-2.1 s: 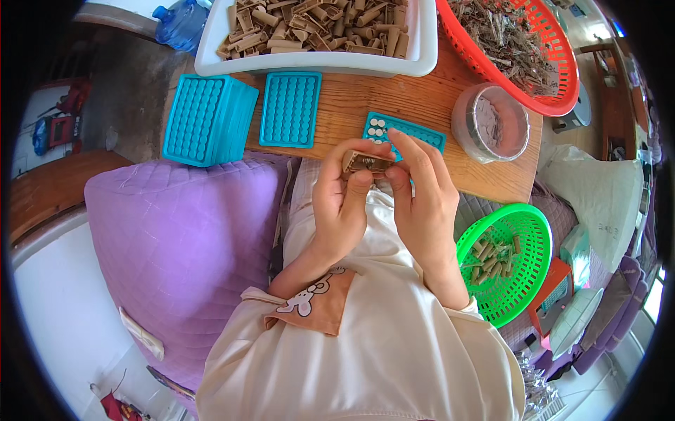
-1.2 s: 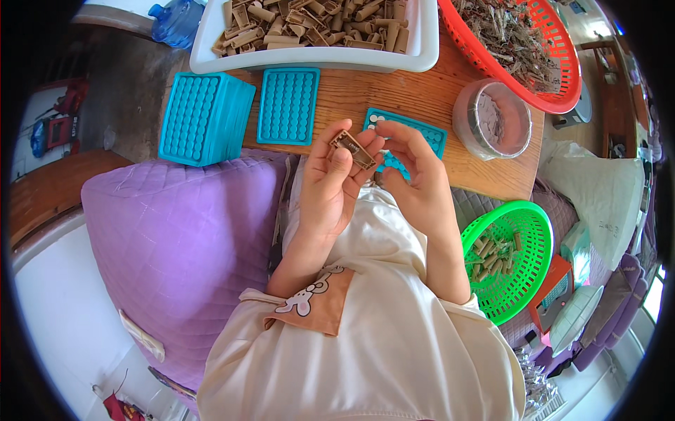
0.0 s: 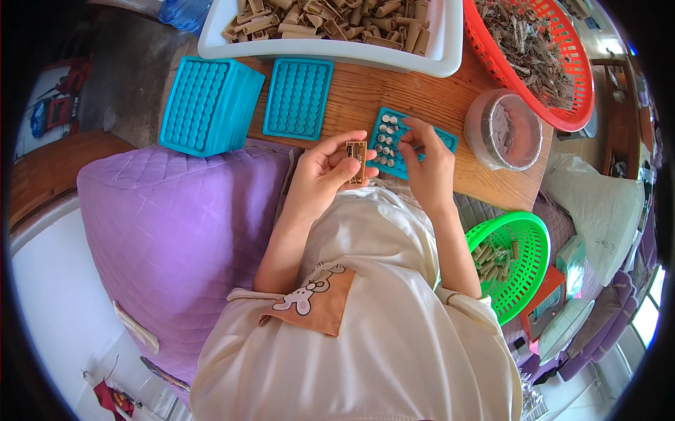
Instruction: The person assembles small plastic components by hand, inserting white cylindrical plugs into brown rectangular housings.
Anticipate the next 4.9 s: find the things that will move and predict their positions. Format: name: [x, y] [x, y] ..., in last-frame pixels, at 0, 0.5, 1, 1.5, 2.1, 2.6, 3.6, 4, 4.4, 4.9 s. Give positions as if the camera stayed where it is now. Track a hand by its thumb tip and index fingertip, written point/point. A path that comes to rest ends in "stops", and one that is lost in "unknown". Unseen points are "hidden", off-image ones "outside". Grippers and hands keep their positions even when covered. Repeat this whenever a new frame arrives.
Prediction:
brown plastic housing half: [355, 161] [360, 169] [356, 171] [361, 174] [378, 180] [343, 174] [369, 183] [367, 193] [347, 183] [359, 185]
silver button cell: hidden hidden hidden [409, 128] [384, 185] hidden hidden hidden hidden hidden
left hand: [358, 158]/[361, 134] [363, 161]/[370, 146] [358, 163]/[368, 152] [362, 170]/[370, 157] [379, 194]/[382, 163] [345, 169]/[358, 158] [372, 187]/[379, 168] [367, 207]/[381, 186] [346, 189]/[361, 180] [360, 191]/[373, 180]
right hand: [405, 146]/[407, 125] [386, 160]/[386, 151] [400, 129]/[409, 114] [413, 132]/[416, 122] [391, 179]/[400, 162] [410, 149]/[415, 135] [386, 188]/[387, 179] [376, 177]/[369, 146] [341, 7]/outside [265, 5]/outside

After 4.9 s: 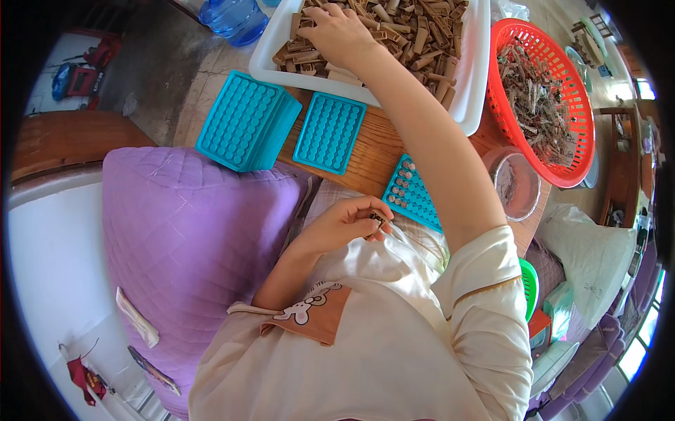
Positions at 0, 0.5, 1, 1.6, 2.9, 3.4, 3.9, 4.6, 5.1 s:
brown plastic housing half: [377, 221] [374, 222] [371, 196] [391, 193] [412, 199] [419, 206] [383, 182] [402, 195] [403, 201]
brown plastic housing cover half: hidden hidden [485, 112] [435, 185] [424, 202] [420, 214] [389, 181] [407, 194] [409, 202]
left hand: [377, 226]/[389, 218] [376, 228]/[387, 220] [361, 186]/[373, 170] [388, 206]/[392, 167] [416, 215]/[421, 180] [428, 224]/[429, 196] [377, 177]/[393, 162] [392, 189]/[415, 175] [387, 183]/[415, 184]
right hand: [317, 39]/[310, 28] [375, 23]/[374, 17] [490, 114]/[490, 93] [455, 185]/[440, 162] [419, 216]/[430, 201] [407, 221]/[415, 209] [462, 211]/[463, 193] [515, 177]/[513, 171] [495, 182]/[493, 185]

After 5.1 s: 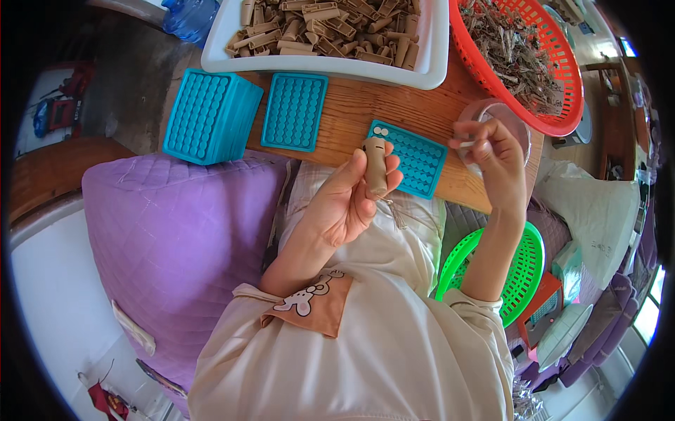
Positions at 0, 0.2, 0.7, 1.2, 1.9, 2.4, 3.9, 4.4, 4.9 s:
brown plastic housing half: [373, 167] [380, 177] [385, 193] [388, 190] hidden hidden hidden hidden hidden
brown plastic housing cover half: [380, 167] [387, 177] [392, 194] [395, 191] hidden hidden hidden hidden hidden
brown plastic housing half: hidden hidden hidden hidden hidden hidden [391, 160] [389, 192] [400, 198]
small wired LED module: hidden hidden hidden hidden hidden hidden [432, 157] [406, 194] [416, 203]
left hand: [351, 150]/[385, 147] [356, 158]/[391, 155] [377, 177]/[395, 176] [381, 174]/[399, 168] [362, 69]/[354, 53] [366, 10]/outside [398, 168]/[409, 132] [401, 223]/[387, 160] [405, 230]/[407, 170]
right hand: [476, 134]/[474, 138] [425, 160]/[431, 159] [404, 179]/[413, 172] [404, 179]/[409, 174] [492, 264]/[494, 249] [527, 62]/[531, 56] [436, 167]/[442, 162] [408, 205]/[420, 199] [409, 217]/[427, 214]

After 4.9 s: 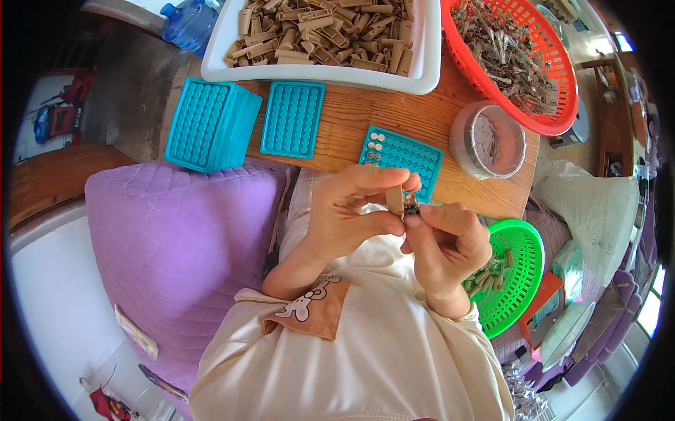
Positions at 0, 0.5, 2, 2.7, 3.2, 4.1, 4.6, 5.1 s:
brown plastic housing half: [395, 200] [400, 214] [393, 169] [332, 161] [352, 178] [350, 182] [374, 182] [350, 185]
small wired LED module: [411, 205] [413, 219] [397, 172] [327, 155] [350, 169] [349, 173] [374, 181] [350, 176]
silver button cell: hidden hidden hidden hidden hidden [382, 146] [381, 183] hidden
left hand: [401, 231]/[401, 173] [404, 242]/[411, 189] [391, 177]/[391, 151] [327, 162]/[323, 142] [348, 178]/[347, 152] [349, 176]/[356, 161] [369, 190]/[374, 170] [349, 180]/[356, 166]
right hand: [405, 219]/[422, 215] [403, 233]/[423, 230] [401, 182]/[413, 159] [394, 163]/[399, 147] [385, 177]/[388, 168] [388, 153]/[389, 142] [383, 184]/[389, 181] [389, 151]/[392, 139]

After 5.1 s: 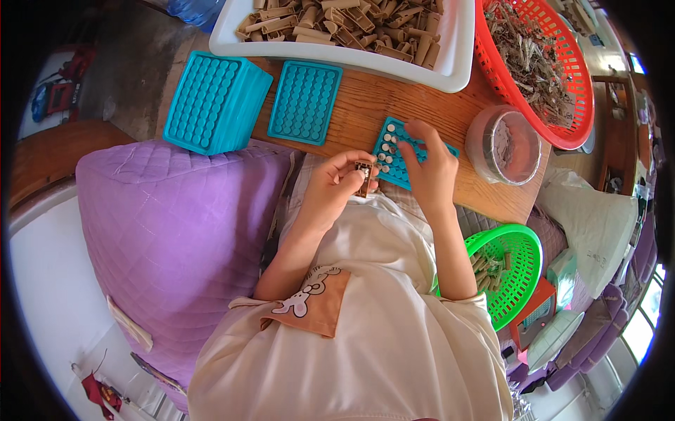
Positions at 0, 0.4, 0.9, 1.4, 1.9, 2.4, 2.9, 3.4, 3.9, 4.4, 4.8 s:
brown plastic housing half: [363, 178] [366, 181] [382, 179] [376, 182] [360, 179] [354, 171] [366, 149] [361, 144] [384, 173] [395, 185] [404, 179]
small wired LED module: [364, 168] [367, 170] [382, 176] [376, 175] [361, 172] [355, 163] [363, 138] [360, 133] [385, 163] [396, 180] [404, 175]
left hand: [363, 172]/[371, 159] [367, 175]/[374, 161] [383, 185]/[389, 166] [373, 184]/[385, 168] [359, 177]/[372, 163] [353, 172]/[361, 153] [358, 141]/[366, 128] [360, 138]/[365, 122] [387, 181]/[387, 148] [398, 198]/[400, 170] [406, 192]/[406, 164]
right hand: [405, 145]/[410, 133] [409, 147]/[411, 133] [396, 183]/[397, 171] [391, 167]/[377, 137] [341, 27]/[346, 12] [316, 15]/[308, 17] outside [489, 124]/[486, 116] [402, 177]/[417, 164] [405, 187]/[411, 179] [419, 183]/[430, 171]

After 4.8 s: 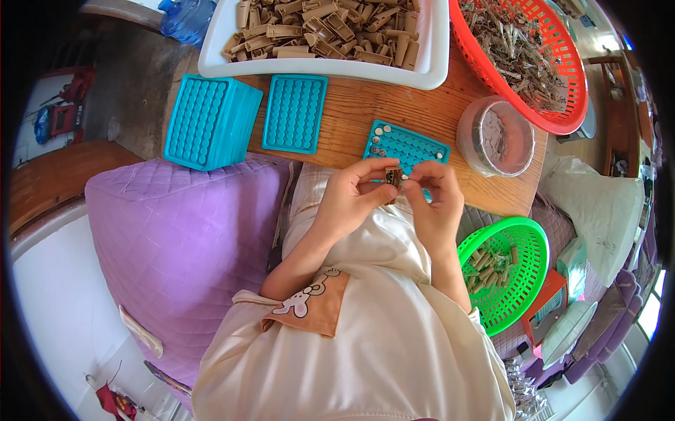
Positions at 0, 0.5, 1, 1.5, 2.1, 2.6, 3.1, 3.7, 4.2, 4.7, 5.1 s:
brown plastic housing half: [393, 180] [395, 185] [373, 191] [375, 195] [392, 193] [364, 188] [356, 181] [382, 183] [391, 187] [361, 190] [360, 190]
small wired LED module: [393, 176] [393, 187] [374, 183] [378, 185] [394, 187] [366, 180] [357, 171] [382, 178] [391, 187] [361, 182] [362, 181]
silver button cell: [439, 155] [439, 155] [420, 168] [396, 185] [398, 190] hidden hidden hidden hidden hidden hidden
silver button cell: hidden hidden hidden hidden hidden hidden [389, 149] [391, 181] hidden hidden hidden
left hand: [396, 192]/[395, 164] [392, 196]/[395, 168] [375, 191]/[384, 175] [376, 194]/[386, 175] [395, 199]/[399, 173] [365, 190]/[376, 176] [358, 178]/[364, 160] [384, 189]/[387, 166] [390, 197]/[392, 177] [363, 189]/[370, 174] [361, 189]/[369, 172]
right hand: [408, 182]/[417, 170] [403, 179]/[407, 164] [438, 164]/[444, 151] [403, 184]/[411, 178] [401, 191]/[413, 187] [401, 134]/[405, 122] [397, 156]/[399, 147] [397, 186]/[399, 184] [403, 190]/[401, 172] [417, 16]/[414, 5] [418, 22]/[409, 16]

